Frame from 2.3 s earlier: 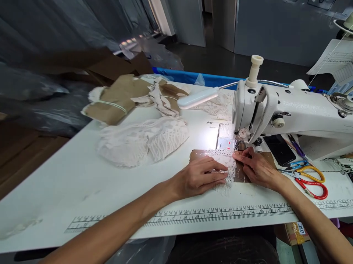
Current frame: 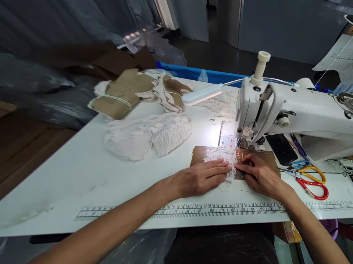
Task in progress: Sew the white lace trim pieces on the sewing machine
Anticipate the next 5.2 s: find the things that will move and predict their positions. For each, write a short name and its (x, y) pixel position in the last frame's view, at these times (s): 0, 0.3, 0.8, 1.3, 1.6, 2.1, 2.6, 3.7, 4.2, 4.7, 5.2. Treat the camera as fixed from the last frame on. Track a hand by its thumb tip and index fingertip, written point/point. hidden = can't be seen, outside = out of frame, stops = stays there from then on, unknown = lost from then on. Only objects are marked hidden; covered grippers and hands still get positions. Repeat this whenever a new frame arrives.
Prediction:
white fringed lace piece: (223, 161) (223, 161) (224, 162) (223, 161) (223, 161) (224, 162) (225, 163) (228, 156) (227, 156) (228, 155) (229, 148)
left hand: (221, 178)/(227, 178) (221, 175)/(226, 176) (224, 186)/(227, 168) (235, 180)/(230, 157) (234, 178)/(230, 157) (233, 175)/(231, 155) (231, 163)/(232, 155) (231, 156)/(236, 150) (232, 156)/(234, 156) (233, 157)/(235, 153) (236, 153)/(234, 146)
right hand: (246, 172)/(233, 166) (246, 172)/(231, 167) (246, 173)/(232, 166) (242, 173)/(232, 167) (242, 173)/(231, 166) (240, 172)/(231, 166) (242, 171)/(231, 164) (244, 165)/(234, 157) (245, 165)/(235, 157) (244, 163)/(235, 155) (246, 159)/(240, 149)

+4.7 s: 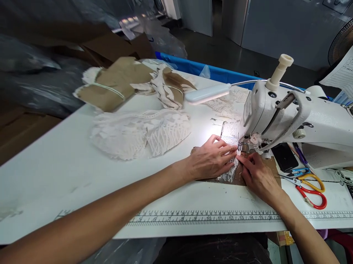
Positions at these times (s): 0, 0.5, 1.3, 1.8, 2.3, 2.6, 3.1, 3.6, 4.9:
white fringed lace piece: (228, 158) (229, 151) (231, 151) (231, 151) (231, 149) (231, 149) (232, 148) (230, 145) (228, 137)
left hand: (234, 161)/(236, 156) (238, 157)/(235, 149) (232, 155)/(229, 160) (234, 157)/(234, 160) (235, 167)/(234, 168) (235, 166)/(232, 170) (233, 172)/(234, 172) (230, 172)/(235, 168) (231, 167)/(237, 151)
right hand: (244, 168)/(235, 158) (247, 164)/(241, 153) (240, 169)/(236, 158) (243, 168)/(235, 162) (245, 176)/(234, 172) (245, 164)/(236, 156) (247, 167)/(233, 162) (245, 164)/(234, 157) (250, 160)/(244, 154)

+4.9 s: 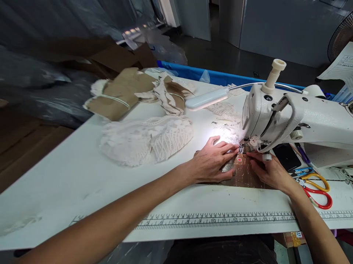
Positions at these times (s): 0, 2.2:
white fringed lace piece: (229, 139) (214, 137)
bunch of sewn white lace: (226, 111) (220, 114)
left hand: (233, 169)/(239, 153) (220, 126)/(219, 123)

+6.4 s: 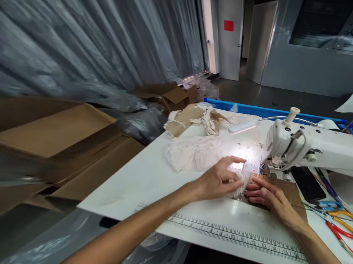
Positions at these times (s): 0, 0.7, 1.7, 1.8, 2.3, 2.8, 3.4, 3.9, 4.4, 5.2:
white fringed lace piece: (240, 183) (260, 195) (263, 187) (256, 189) (246, 192) (246, 187) stops
left hand: (240, 180)/(237, 185) (250, 186)/(250, 185) (253, 191)/(253, 182) (251, 180)/(251, 176) (248, 181)/(246, 169) (247, 181)/(244, 164) (246, 179)/(242, 165) (247, 181)/(243, 169) (245, 180)/(242, 167) (246, 179)/(243, 167)
right hand: (257, 189)/(248, 182) (278, 185)/(282, 196) (269, 183)/(271, 188) (258, 185)/(256, 182) (261, 191)/(255, 180) (261, 192)/(255, 184) (264, 186)/(257, 173) (262, 191)/(253, 181) (266, 200)/(253, 193) (266, 200)/(253, 193)

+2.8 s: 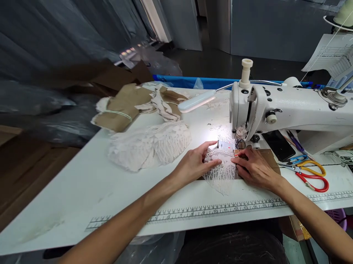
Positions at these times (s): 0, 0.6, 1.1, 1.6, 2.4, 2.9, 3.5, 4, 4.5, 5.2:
white fringed lace piece: (221, 166) (221, 167) (219, 168) (220, 167) (220, 167) (223, 168) (225, 166) (227, 160) stops
left hand: (220, 160)/(216, 144) (218, 159)/(215, 146) (220, 161)/(217, 149) (218, 160)/(216, 148) (218, 158)/(216, 147) (224, 160)/(228, 158) (230, 165)/(233, 154) (231, 158)/(233, 149) stops
right hand: (237, 166)/(230, 161) (239, 160)/(231, 150) (238, 165)/(229, 158) (243, 172)/(229, 169) (243, 172)/(230, 169) (242, 172)/(230, 169) (242, 170)/(231, 167) (242, 165)/(233, 160) stops

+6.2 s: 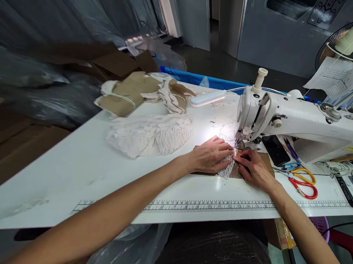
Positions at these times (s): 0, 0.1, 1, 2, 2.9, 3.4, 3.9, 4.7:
white fringed lace piece: (226, 158) (226, 158) (229, 154) (229, 151) (229, 152) (229, 152) (229, 152) (228, 149)
left hand: (230, 161)/(232, 157) (229, 162)/(232, 158) (227, 160)/(232, 153) (231, 157)/(227, 161) (231, 155)/(230, 160) (230, 160)/(228, 164) (229, 161)/(226, 166) (224, 168)/(229, 164)
right hand: (238, 165)/(230, 158) (239, 165)/(231, 159) (239, 161)/(233, 153) (246, 160)/(238, 154) (239, 170)/(229, 166) (244, 158)/(234, 153) (242, 160)/(233, 152) (241, 161)/(231, 153)

